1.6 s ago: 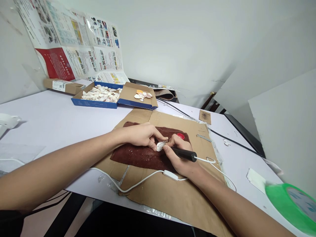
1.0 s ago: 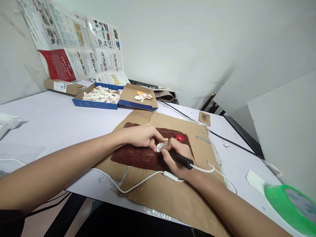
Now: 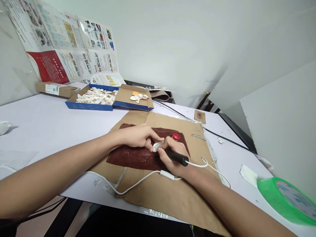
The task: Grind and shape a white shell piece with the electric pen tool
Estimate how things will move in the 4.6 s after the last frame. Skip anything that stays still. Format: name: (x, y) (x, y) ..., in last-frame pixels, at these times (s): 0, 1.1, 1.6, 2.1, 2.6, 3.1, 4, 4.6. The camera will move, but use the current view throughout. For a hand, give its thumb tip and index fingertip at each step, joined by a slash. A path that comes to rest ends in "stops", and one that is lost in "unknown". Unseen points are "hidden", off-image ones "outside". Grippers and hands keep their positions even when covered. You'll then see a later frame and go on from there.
black electric pen tool with white cord: (175, 156) (178, 156) (163, 154) (179, 141) (176, 161) (163, 143) (179, 158) (168, 170)
left hand: (153, 151)/(162, 148) (153, 151)/(164, 144) (149, 146)/(157, 148) (152, 150)/(163, 146) (153, 150)/(164, 143) (146, 144)/(154, 148) (153, 151)/(164, 141) (152, 151)/(163, 141)
right hand: (158, 150)/(164, 154) (161, 151)/(166, 154) (152, 149)/(153, 150) (160, 139)/(168, 145) (160, 155)/(164, 157) (151, 143)/(155, 145) (163, 154)/(167, 155) (157, 159)/(160, 161)

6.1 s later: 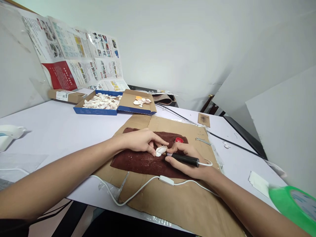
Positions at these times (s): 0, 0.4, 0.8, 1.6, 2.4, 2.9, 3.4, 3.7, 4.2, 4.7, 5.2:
black electric pen tool with white cord: (183, 159) (183, 163) (183, 162) (184, 161) (182, 165) (178, 167) (171, 173) (165, 175) (157, 176) (168, 178) (180, 164)
right hand: (168, 158)/(172, 158) (168, 160)/(171, 160) (168, 159)/(173, 160) (168, 159)/(174, 161) (166, 160)/(172, 162) (164, 161)/(167, 163) (160, 162)/(162, 164) (156, 162)/(157, 164) (150, 161)/(154, 161) (158, 164)/(160, 167) (165, 161)/(169, 162)

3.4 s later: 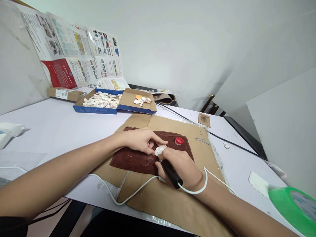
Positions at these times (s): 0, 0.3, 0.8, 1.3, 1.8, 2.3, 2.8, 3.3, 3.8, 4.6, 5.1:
black electric pen tool with white cord: (171, 173) (165, 175) (157, 175) (168, 178) (180, 164) (181, 148) (171, 141) (154, 143) (153, 167) (176, 172) (163, 180)
left hand: (151, 153)/(167, 145) (151, 153)/(167, 145) (152, 154)/(167, 145) (152, 153)/(168, 145) (152, 153)/(168, 145) (152, 154)/(162, 153) (151, 152)/(151, 151) (149, 149)/(150, 151) (150, 150)/(165, 149) (153, 154)/(168, 144) (153, 153)/(168, 145)
right hand: (160, 162)/(162, 164) (156, 161)/(157, 164) (149, 161)/(154, 160) (158, 164)/(160, 167) (165, 160)/(168, 162) (163, 148)/(171, 152) (156, 143)/(162, 147) (147, 145)/(148, 146) (151, 160)/(150, 155) (164, 162)/(164, 164) (153, 162)/(156, 166)

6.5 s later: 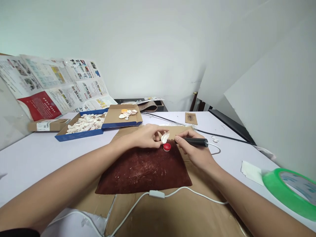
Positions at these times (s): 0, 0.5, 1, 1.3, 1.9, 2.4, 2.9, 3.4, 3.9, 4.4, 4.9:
white shell piece: (165, 137) (167, 140) (167, 141) (167, 141) (167, 141) (167, 140) (150, 155) (149, 162) stops
black electric pen tool with white cord: (188, 146) (189, 140) (188, 140) (189, 140) (190, 140) (191, 140) (186, 145) (170, 160) (167, 164) (168, 169) (170, 171)
left hand: (158, 144)/(170, 134) (163, 144)/(176, 135) (162, 143)/(177, 136) (162, 144)/(176, 137) (164, 144)/(175, 138) (163, 142)/(173, 137) (145, 162)/(154, 148) (144, 169)/(153, 155) stops

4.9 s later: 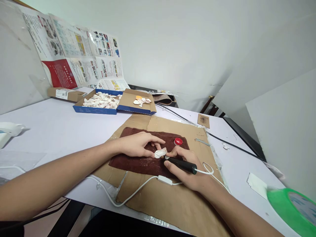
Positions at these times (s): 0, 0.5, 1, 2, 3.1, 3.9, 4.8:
black electric pen tool with white cord: (181, 165) (181, 154) (181, 160) (182, 161) (184, 158) (184, 160) (183, 161)
left hand: (154, 155)/(167, 145) (153, 153)/(168, 151) (153, 154)/(167, 150) (151, 160)/(168, 148) (151, 159)/(171, 153) (157, 159)/(170, 155) (151, 158)/(172, 147)
right hand: (166, 161)/(173, 164) (167, 154)/(172, 158) (166, 160)/(173, 163) (168, 160)/(175, 162) stops

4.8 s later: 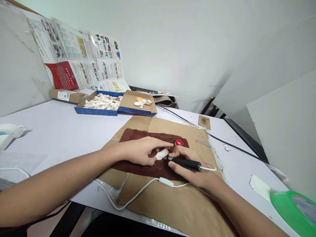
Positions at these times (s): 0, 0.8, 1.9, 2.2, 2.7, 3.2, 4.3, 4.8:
black electric pen tool with white cord: (185, 163) (184, 165) (182, 170) (182, 170) (183, 168) (184, 168) (184, 168) (181, 167)
left hand: (152, 160)/(173, 148) (153, 158)/(175, 146) (156, 157)/(169, 151) (154, 156)/(167, 150) (153, 157)/(166, 147) (152, 157)/(166, 147) (152, 156)/(167, 149) (152, 156)/(166, 150)
right hand: (170, 162)/(177, 164) (170, 163)/(174, 165) (170, 166)/(171, 166) (169, 167)/(173, 167) (171, 164)/(173, 165) (171, 163)/(174, 165) (171, 163)/(175, 163) (168, 164)/(171, 164)

